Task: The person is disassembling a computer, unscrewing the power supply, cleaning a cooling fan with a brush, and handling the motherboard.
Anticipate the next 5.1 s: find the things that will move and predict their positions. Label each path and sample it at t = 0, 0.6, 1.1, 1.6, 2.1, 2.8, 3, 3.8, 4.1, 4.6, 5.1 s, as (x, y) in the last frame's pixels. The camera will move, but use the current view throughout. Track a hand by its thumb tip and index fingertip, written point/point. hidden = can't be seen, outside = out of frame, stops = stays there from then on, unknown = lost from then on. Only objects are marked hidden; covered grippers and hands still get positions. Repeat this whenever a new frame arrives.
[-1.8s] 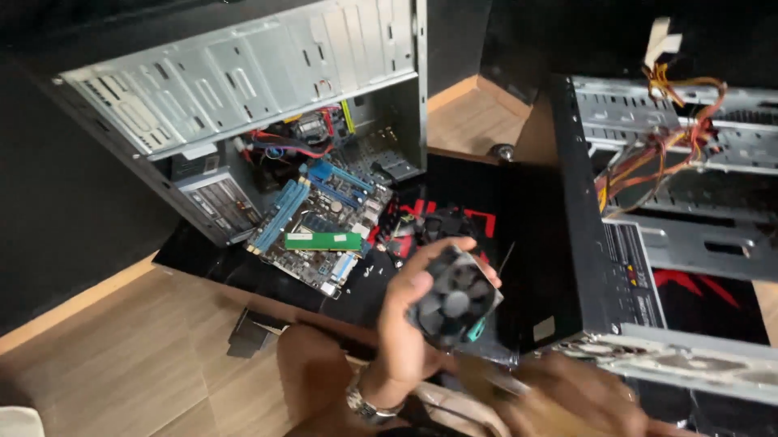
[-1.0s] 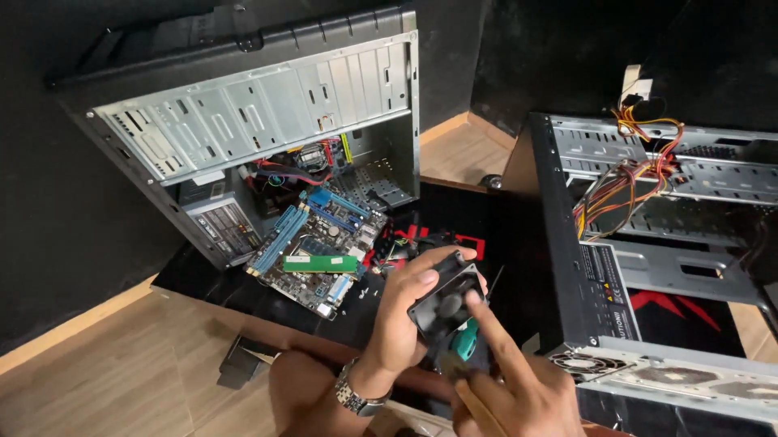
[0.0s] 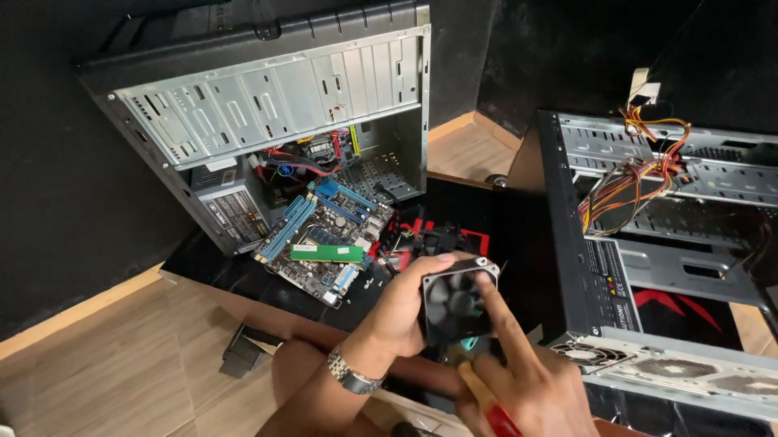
black square cooling fan: (459, 303) (456, 299) (455, 293) (489, 307) (442, 288) (436, 287) (419, 286) (444, 301) (428, 331) (444, 342) (458, 375)
wooden paintbrush with red tip: (483, 395) (485, 403) (486, 427) (529, 404) (507, 388) (500, 379) (485, 378) (530, 383) (592, 383) (607, 401) (602, 411)
left hand: (446, 256)/(474, 260) (444, 261)/(474, 260) (434, 265)/(476, 252) (492, 353)/(479, 260) (459, 302)/(451, 269) (398, 252)/(430, 257) (389, 249)/(431, 261) (405, 290)/(462, 258) (436, 348)/(443, 314) (449, 356)/(447, 328) (493, 402)/(490, 379)
right hand: (470, 378)/(480, 386) (475, 368)/(483, 391) (465, 408)/(483, 422) (487, 386)/(493, 367) (478, 358)/(487, 346) (466, 354)/(476, 331) (461, 361)/(461, 340) (502, 358)/(506, 338) (515, 366)/(510, 337) (539, 389)/(538, 354) (532, 399)/(520, 364)

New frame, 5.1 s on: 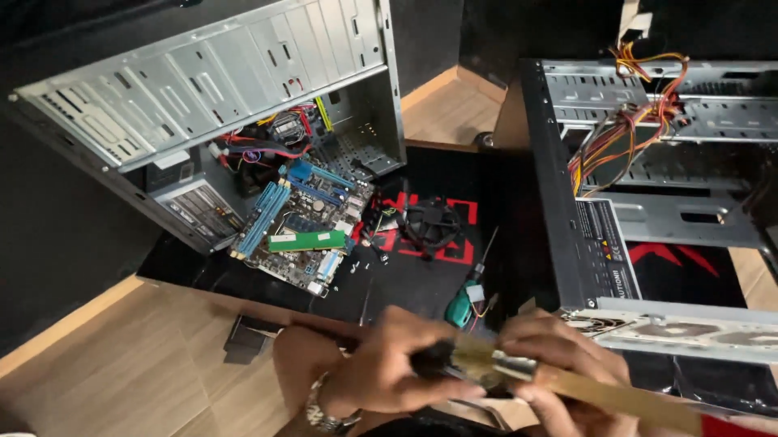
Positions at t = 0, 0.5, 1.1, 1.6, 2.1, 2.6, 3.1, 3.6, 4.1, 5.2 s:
black square cooling fan: (440, 361) (440, 357) (423, 286) (437, 261) (445, 274) (421, 301) (418, 278) (429, 277) (430, 301) (439, 323)
wooden paintbrush with red tip: (596, 391) (623, 380) (584, 384) (535, 384) (544, 387) (582, 363) (504, 381) (507, 377) (555, 345) (513, 401)
left hand: (479, 387)/(476, 359) (478, 384)/(478, 349) (405, 280)/(410, 251) (425, 268)/(416, 242) (427, 274)/(423, 246) (417, 283)/(414, 264) (403, 251)/(412, 250) (408, 258)/(409, 241) (416, 331)/(398, 264) (398, 300)/(462, 270)
right hand: (519, 384)/(505, 344) (536, 379)/(508, 348) (509, 350)/(515, 319) (501, 358)/(504, 350) (504, 362)/(495, 337) (492, 330)/(491, 304) (466, 349)/(464, 337) (479, 362)/(476, 344) (490, 317)/(491, 306) (471, 366)/(467, 333)

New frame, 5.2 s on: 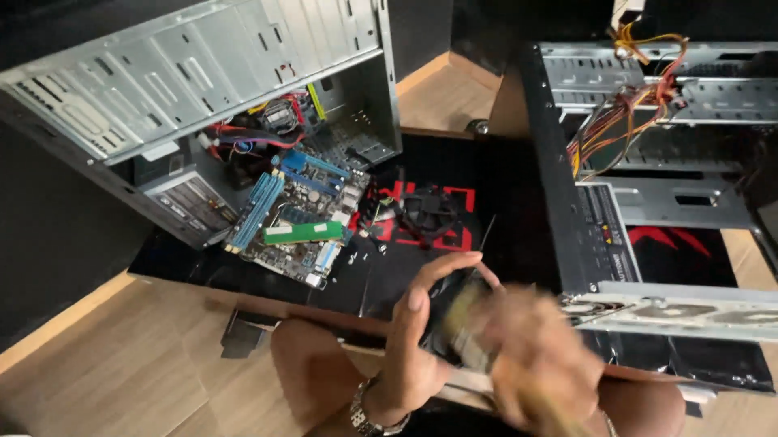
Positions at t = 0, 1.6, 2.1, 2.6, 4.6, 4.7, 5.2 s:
black square cooling fan: (452, 316) (449, 317) (419, 288) (465, 308) hidden (400, 312) outside
wooden paintbrush with red tip: (529, 391) (550, 361) (582, 396) hidden (451, 245) (461, 270) (461, 270)
left hand: (412, 292)/(474, 262) (417, 289)/(465, 261) (376, 253)/(435, 231) (435, 229)/(511, 248) unknown
right hand: (486, 357)/(481, 325) (485, 361)/(472, 341) (494, 402)/(491, 343) outside (471, 296)/(465, 283) (569, 339)/(509, 308) outside

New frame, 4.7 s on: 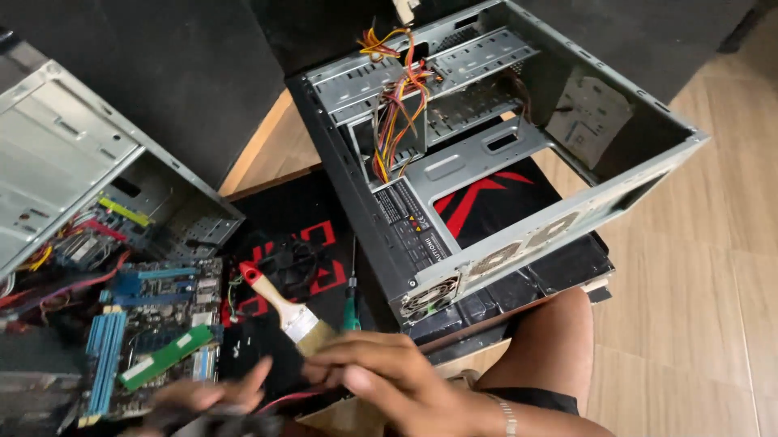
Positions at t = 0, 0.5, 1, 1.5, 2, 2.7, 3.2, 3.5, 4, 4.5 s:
black square cooling fan: (219, 425) (550, 166) (499, 9) (405, 53) (472, 179) (523, 223) (494, 243) (495, 240) (493, 240) (511, 230)
left hand: (180, 422)/(237, 386) (485, 309)/(490, 236) (426, 310)/(447, 279) (480, 188)/(361, 20) (488, 176)/(486, 172) (514, 231)/(514, 231) (483, 243)/(444, 264) (479, 242)/(447, 266) (497, 248)/(459, 260) (499, 227)/(465, 252)
right hand: (346, 378)/(308, 365) (602, 210)/(598, 134) (574, 28)/outside (436, 78)/(434, 46) (544, 167)/(521, 162) (565, 228)/(558, 221) (533, 258)/(501, 242) (527, 239)/(496, 220) (532, 259)/(513, 238) (542, 245)/(518, 228)

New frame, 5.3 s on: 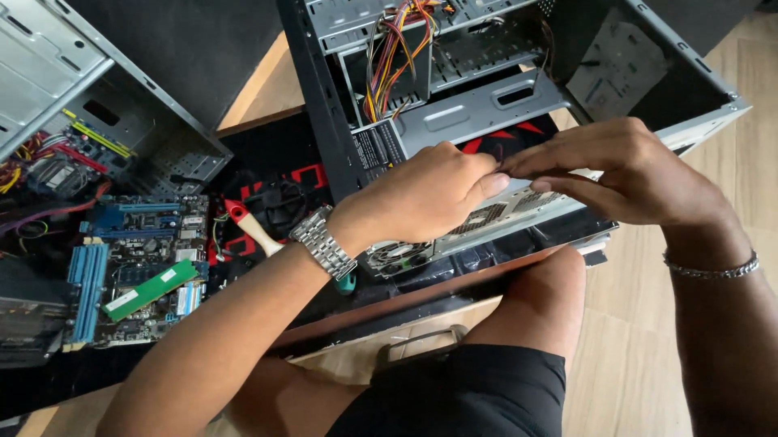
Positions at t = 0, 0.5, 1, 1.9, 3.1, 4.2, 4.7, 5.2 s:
open computer case with orange and yellow cables: (492, 112) (492, 112) (492, 112) (492, 112) (484, 123) (477, 123) stops
left hand: (505, 179)/(461, 204) (513, 203)/(463, 200) (513, 201)/(466, 202) (511, 211)/(478, 199) (501, 161)/(471, 182) (598, 167)/(566, 179) unknown
right hand: (537, 187)/(509, 171) (538, 186)/(517, 168) (544, 188)/(518, 170) (542, 193)/(519, 172) (737, 91)/(703, 77) (495, 255)/(498, 251) (300, 377)/(284, 367) (183, 375)/(169, 372)

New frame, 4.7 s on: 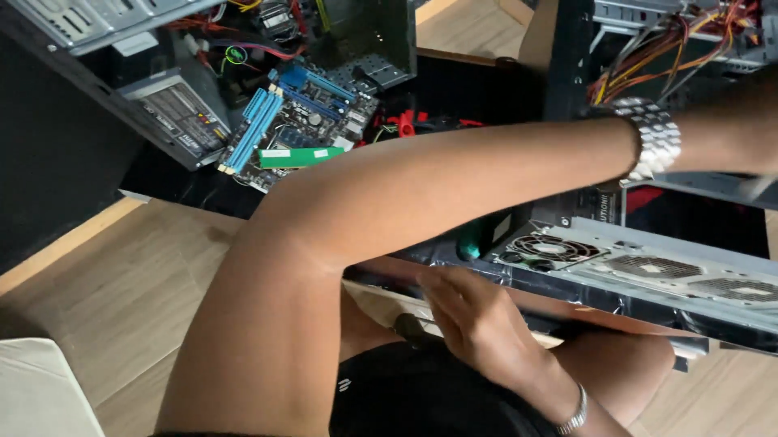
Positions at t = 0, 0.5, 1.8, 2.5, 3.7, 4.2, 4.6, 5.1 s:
right hand: (430, 298)/(422, 281) (293, 234)/(285, 226) outside outside outside outside outside outside

